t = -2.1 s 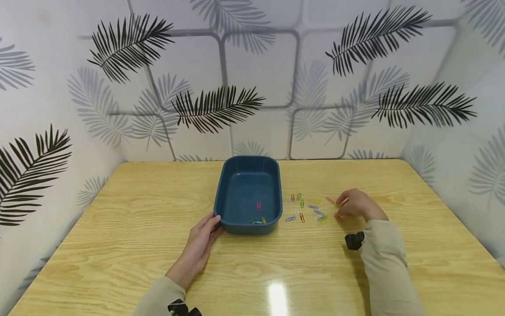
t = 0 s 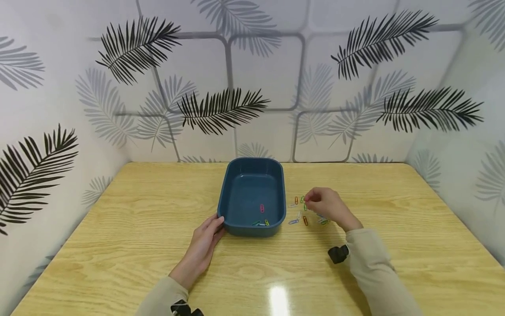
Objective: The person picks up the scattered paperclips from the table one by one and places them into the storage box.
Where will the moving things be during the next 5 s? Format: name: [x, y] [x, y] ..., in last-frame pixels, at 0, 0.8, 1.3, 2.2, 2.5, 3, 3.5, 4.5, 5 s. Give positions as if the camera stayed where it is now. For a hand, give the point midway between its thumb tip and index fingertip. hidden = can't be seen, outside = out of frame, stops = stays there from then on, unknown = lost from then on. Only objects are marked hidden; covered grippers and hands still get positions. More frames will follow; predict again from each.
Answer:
pink paperclip: [305, 201] [293, 199] [280, 205] [271, 209] [271, 209] hidden hidden hidden hidden
right hand: [303, 199] [291, 195] [279, 199] [270, 205] [269, 204] [270, 205] [274, 198] [323, 198] unknown

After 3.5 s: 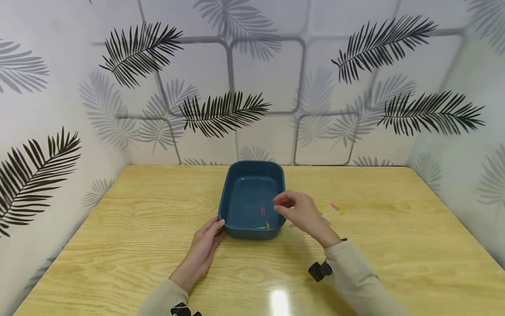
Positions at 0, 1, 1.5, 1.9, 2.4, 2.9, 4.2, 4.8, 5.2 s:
red-pink paperclip: [335, 206] hidden hidden hidden [308, 199] [300, 198] [280, 199] [268, 206] [266, 209]
right hand: [275, 201] [324, 201] unknown

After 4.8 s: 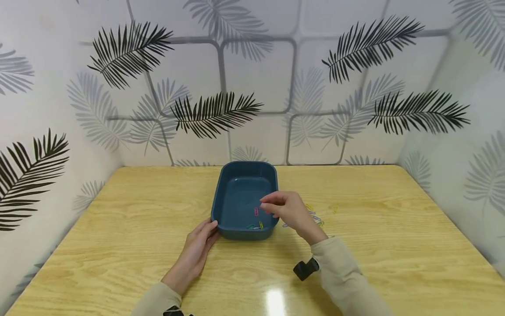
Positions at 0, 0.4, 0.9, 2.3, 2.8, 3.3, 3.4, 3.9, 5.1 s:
red-pink paperclip: [261, 206] [259, 209] hidden [265, 228] stops
green paperclip: [318, 224] [318, 224] [318, 224] [318, 224] [318, 224] [317, 223] [317, 223] [316, 223] [315, 213]
right hand: [262, 200] [260, 202] [260, 202] [283, 190] [299, 199] [314, 215] [313, 216] [311, 218] [310, 205]

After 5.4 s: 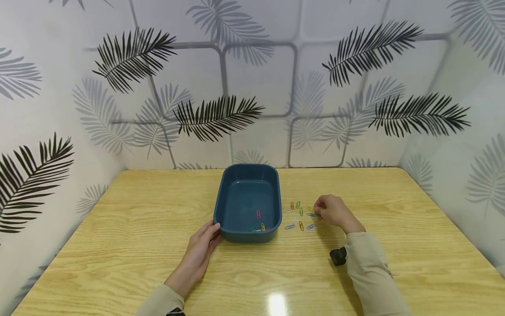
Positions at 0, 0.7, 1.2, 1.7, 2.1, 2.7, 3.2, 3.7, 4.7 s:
green paperclip: [317, 214] [314, 211] [310, 210] [305, 209] [296, 207] [283, 209] [278, 213] [275, 214] hidden
right hand: [312, 207] [309, 202] [306, 202] [301, 199] [293, 197] [281, 200] [276, 204] stops

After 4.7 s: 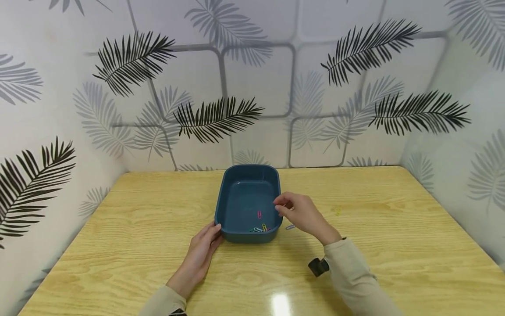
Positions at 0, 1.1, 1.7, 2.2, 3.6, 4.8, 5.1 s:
yellow paperclip: [339, 212] hidden hidden [335, 214] [324, 215] [313, 210] [308, 208]
right hand: [276, 202] [327, 196] [330, 207] [331, 209] [322, 211] [310, 207] [305, 204]

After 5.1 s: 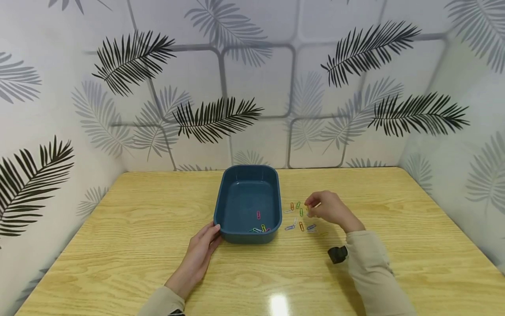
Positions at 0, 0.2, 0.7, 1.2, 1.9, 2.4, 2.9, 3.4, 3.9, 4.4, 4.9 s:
yellow paperclip: [307, 209] [304, 209] [292, 212] [284, 213] [270, 219] [264, 222] [263, 228] stops
right hand: [304, 205] [301, 205] [290, 206] [282, 206] [268, 211] [265, 215] [265, 214] [269, 210] [287, 200] [307, 207] [313, 219]

